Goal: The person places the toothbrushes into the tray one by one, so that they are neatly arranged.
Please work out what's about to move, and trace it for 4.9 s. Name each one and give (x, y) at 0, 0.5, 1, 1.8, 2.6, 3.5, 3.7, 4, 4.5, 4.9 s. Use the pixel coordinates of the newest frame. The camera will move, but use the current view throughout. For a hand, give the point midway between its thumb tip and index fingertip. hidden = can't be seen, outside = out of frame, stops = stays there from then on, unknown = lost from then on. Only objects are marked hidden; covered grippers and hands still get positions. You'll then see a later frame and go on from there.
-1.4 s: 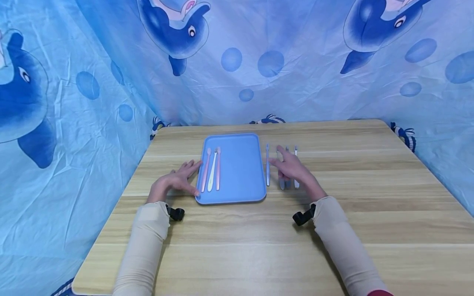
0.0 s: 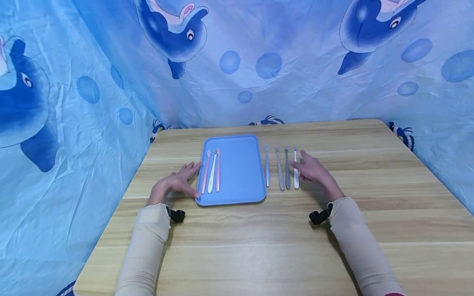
white toothbrush: (296, 169) (296, 169) (295, 168) (301, 168) (299, 167) (300, 163) (299, 160) (297, 159) (290, 158) (285, 156)
right hand: (293, 156) (295, 160) (292, 171) (294, 170) (293, 169) (293, 163) (293, 157) (292, 154) (283, 158) (279, 152)

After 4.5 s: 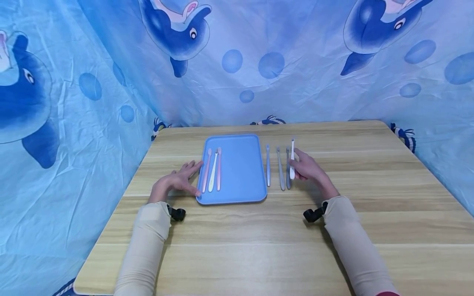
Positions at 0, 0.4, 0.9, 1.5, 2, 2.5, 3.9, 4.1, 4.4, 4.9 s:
white toothbrush: (293, 160) (288, 157) (284, 157) (278, 156) (272, 156) (268, 156) (254, 158) (251, 158) (247, 159) (244, 160)
right hand: (285, 159) (282, 153) (277, 153) (273, 151) (264, 154) (262, 150) (248, 151) (245, 152) (242, 153) (238, 154)

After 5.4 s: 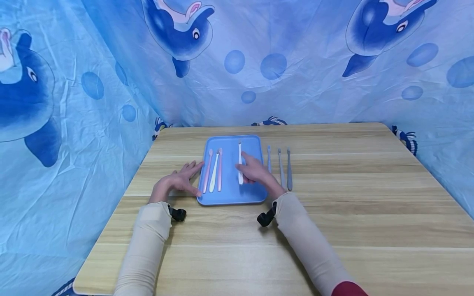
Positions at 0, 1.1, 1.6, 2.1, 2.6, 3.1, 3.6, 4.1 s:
white toothbrush: (240, 164) (230, 169) (228, 170) stops
right hand: (234, 158) (224, 163) (222, 165) (221, 165) (219, 165) (219, 166) (221, 164) (225, 162)

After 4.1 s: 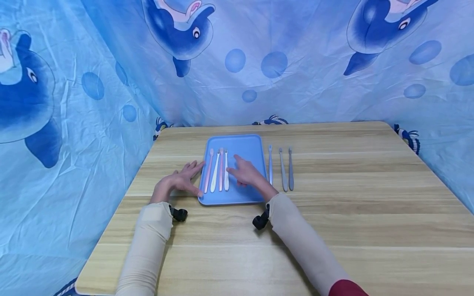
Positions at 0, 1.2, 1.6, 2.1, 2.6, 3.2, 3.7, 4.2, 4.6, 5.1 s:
right hand: (226, 161) (247, 156) (257, 155) (269, 154) (277, 155) (287, 157) (288, 171) stops

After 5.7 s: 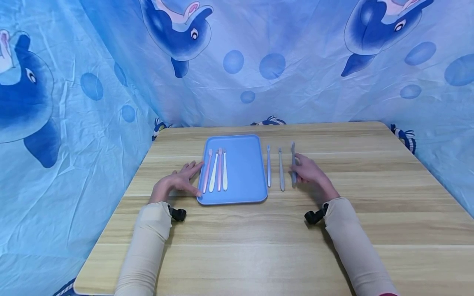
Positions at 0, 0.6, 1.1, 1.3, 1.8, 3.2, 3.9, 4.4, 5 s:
dark gray toothbrush: (293, 164) (293, 159) (288, 157) (285, 156) (277, 158) (252, 161) (245, 163) (239, 165) (233, 168)
right hand: (287, 163) (287, 156) (282, 154) (280, 153) (271, 153) (247, 157) (239, 160) (233, 162) (228, 164)

